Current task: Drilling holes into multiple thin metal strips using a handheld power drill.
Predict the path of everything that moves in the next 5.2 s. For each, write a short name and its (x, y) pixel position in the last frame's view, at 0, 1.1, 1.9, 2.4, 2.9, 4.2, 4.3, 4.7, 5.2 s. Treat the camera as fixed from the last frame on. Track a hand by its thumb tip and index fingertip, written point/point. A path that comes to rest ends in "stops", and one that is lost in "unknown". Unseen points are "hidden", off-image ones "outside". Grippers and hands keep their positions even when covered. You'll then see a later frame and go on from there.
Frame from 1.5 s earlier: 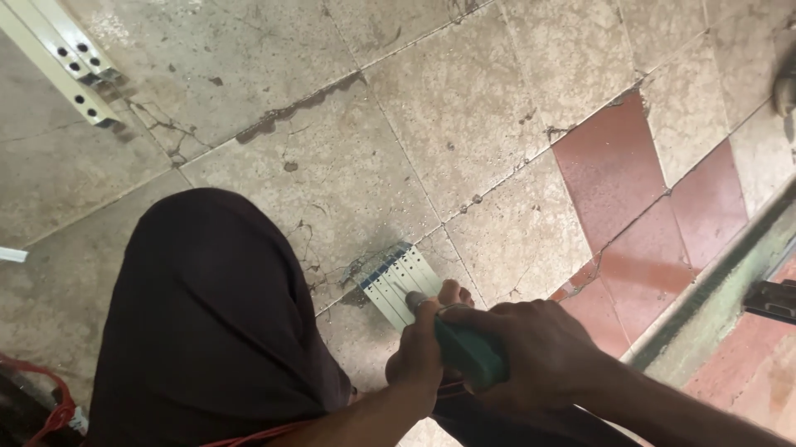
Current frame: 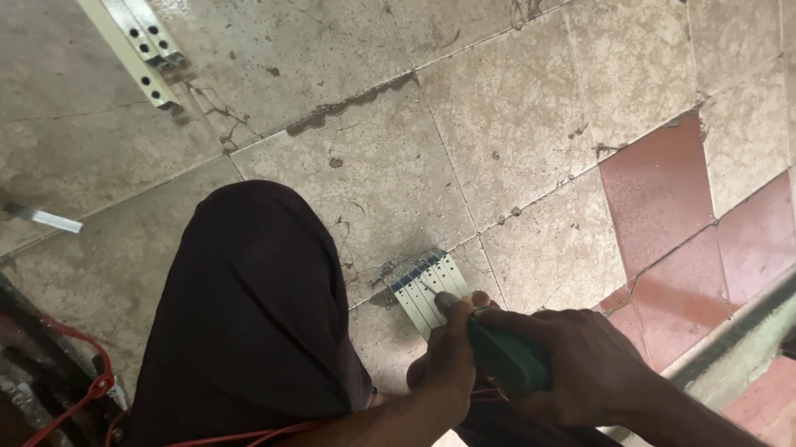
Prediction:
green power drill with thin bit: (504, 355) (504, 350) (504, 342) (504, 342) (500, 343) (492, 372) stops
left hand: (460, 301)/(488, 302) (460, 299)/(487, 302) (458, 296)/(487, 307) (459, 295)/(488, 306) (457, 298)/(488, 305) (448, 316)/(489, 327) (449, 316)/(485, 330) (444, 315)/(478, 331) (451, 320)/(479, 337)
right hand: (518, 405)/(478, 313) (519, 400)/(479, 312) (506, 397)/(478, 311) (516, 395)/(479, 308) (513, 391)/(477, 309) (501, 415)/(466, 330) (503, 413)/(468, 330) (505, 415)/(467, 329) (508, 418)/(470, 331)

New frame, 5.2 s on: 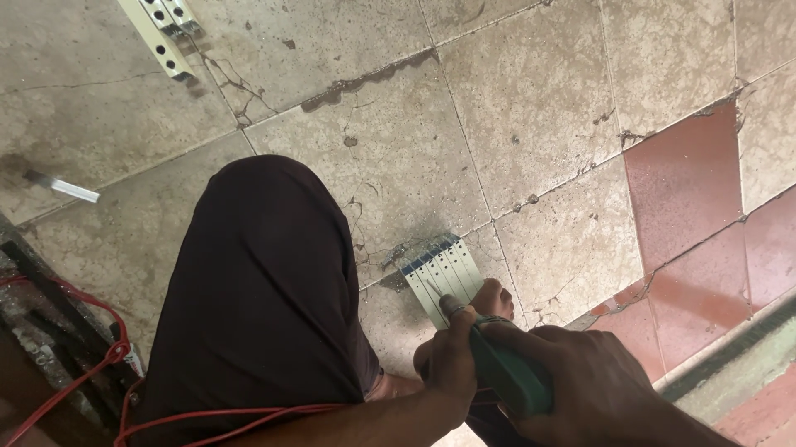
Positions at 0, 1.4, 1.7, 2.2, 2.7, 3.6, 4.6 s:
green power drill with thin bit: (507, 369) (500, 367) (499, 359) (498, 359) (503, 364) (492, 352) (488, 376)
left hand: (464, 311)/(491, 330) (454, 310)/(486, 326) (455, 302)/(491, 314) (453, 304)/(491, 320) (455, 308)/(485, 324) (443, 293)/(482, 313) (446, 314)/(480, 337)
right hand: (519, 415)/(483, 323) (509, 409)/(476, 324) (517, 409)/(474, 318) (505, 403)/(471, 319) (512, 411)/(479, 322) (506, 402)/(474, 313) (493, 432)/(458, 334)

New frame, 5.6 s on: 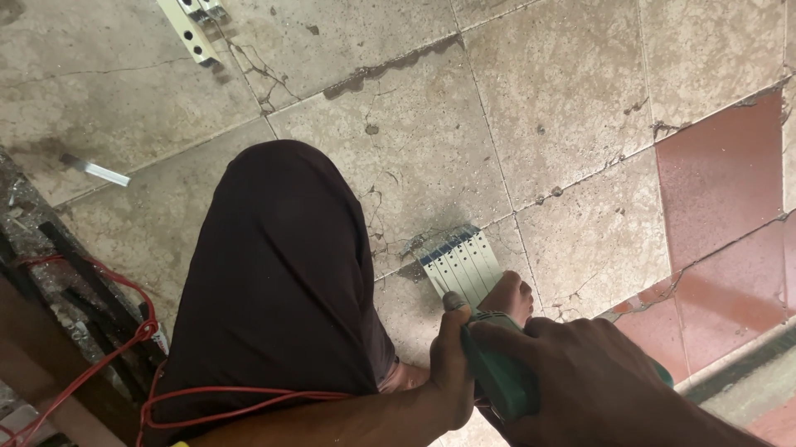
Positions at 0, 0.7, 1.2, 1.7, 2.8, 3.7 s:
left hand: (455, 304)/(500, 331) (455, 306)/(499, 329) (453, 304)/(496, 326) (455, 305)/(498, 323) (453, 301)/(503, 317) (451, 303)/(500, 310)
right hand: (500, 406)/(479, 341) (498, 411)/(470, 332) (497, 414)/(471, 329) (490, 413)/(466, 330) stops

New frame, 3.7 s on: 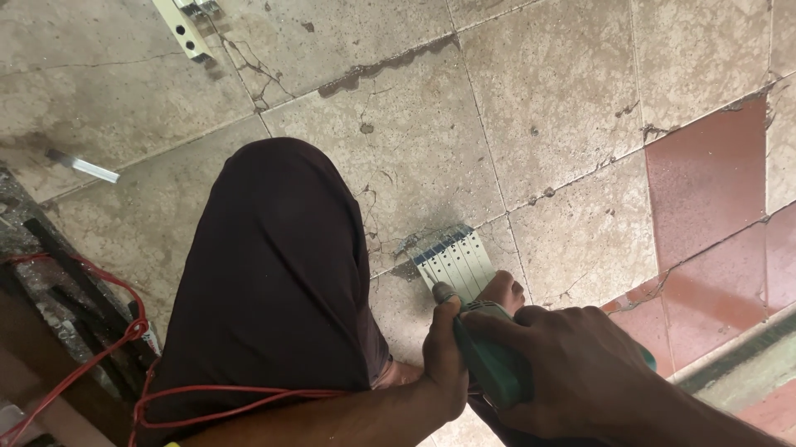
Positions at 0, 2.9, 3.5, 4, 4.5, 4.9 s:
green power drill with thin bit: (493, 358) (206, 218) stops
green power drill with thick dark bit: hidden outside (655, 327) (661, 331) (661, 330) (661, 324)
left hand: (448, 297)/(496, 305) (321, 115)/(288, 71) (631, 336)/(658, 277) (631, 340)/(653, 278) (626, 341)/(646, 281) (626, 335)/(648, 275)
right hand: (485, 406)/(461, 319) outside (668, 393)/(663, 296) (676, 388)/(664, 291) (666, 383)/(664, 283) (666, 378)/(662, 281)

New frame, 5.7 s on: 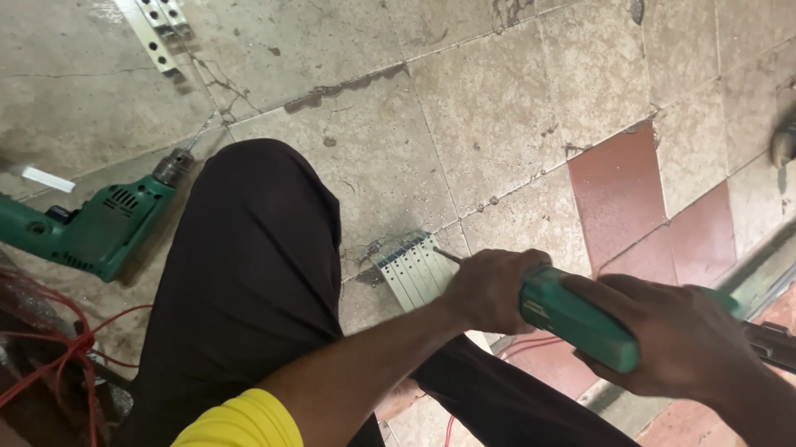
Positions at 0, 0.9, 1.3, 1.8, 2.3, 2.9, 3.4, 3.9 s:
left hand: (542, 320)/(547, 269) (532, 315)/(548, 258) (535, 316)/(548, 258) (552, 320)/(555, 264) (543, 327)/(548, 273) (533, 316)/(543, 266) (535, 310)/(548, 260) (549, 340)/(548, 263)
right hand: (584, 364)/(563, 277) (584, 350)/(561, 267) (585, 352)/(563, 266) (594, 359)/(569, 270) (592, 367)/(563, 277) (606, 366)/(555, 284) (620, 361)/(564, 280) (594, 361)/(551, 271)

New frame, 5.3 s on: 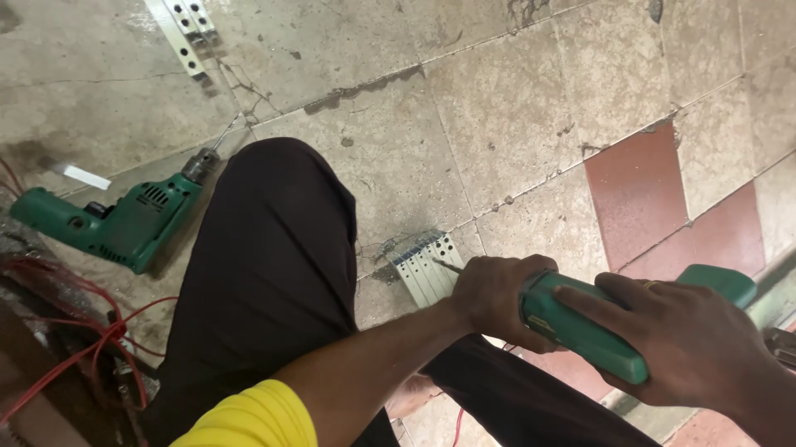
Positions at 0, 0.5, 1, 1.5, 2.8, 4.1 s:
green power drill with thick dark bit: (568, 318) (566, 315) (565, 316) (564, 316) (551, 326) (520, 318)
left hand: (555, 347)/(554, 275) (555, 348)/(552, 275) (553, 347)/(550, 276) (553, 350)/(552, 279) (510, 282)/(534, 294) (488, 277)/(520, 291)
right hand: (613, 370)/(556, 283) (601, 376)/(560, 288) (598, 374)/(556, 283) (594, 366)/(555, 280) (545, 366)/(556, 302) (528, 367)/(516, 286)

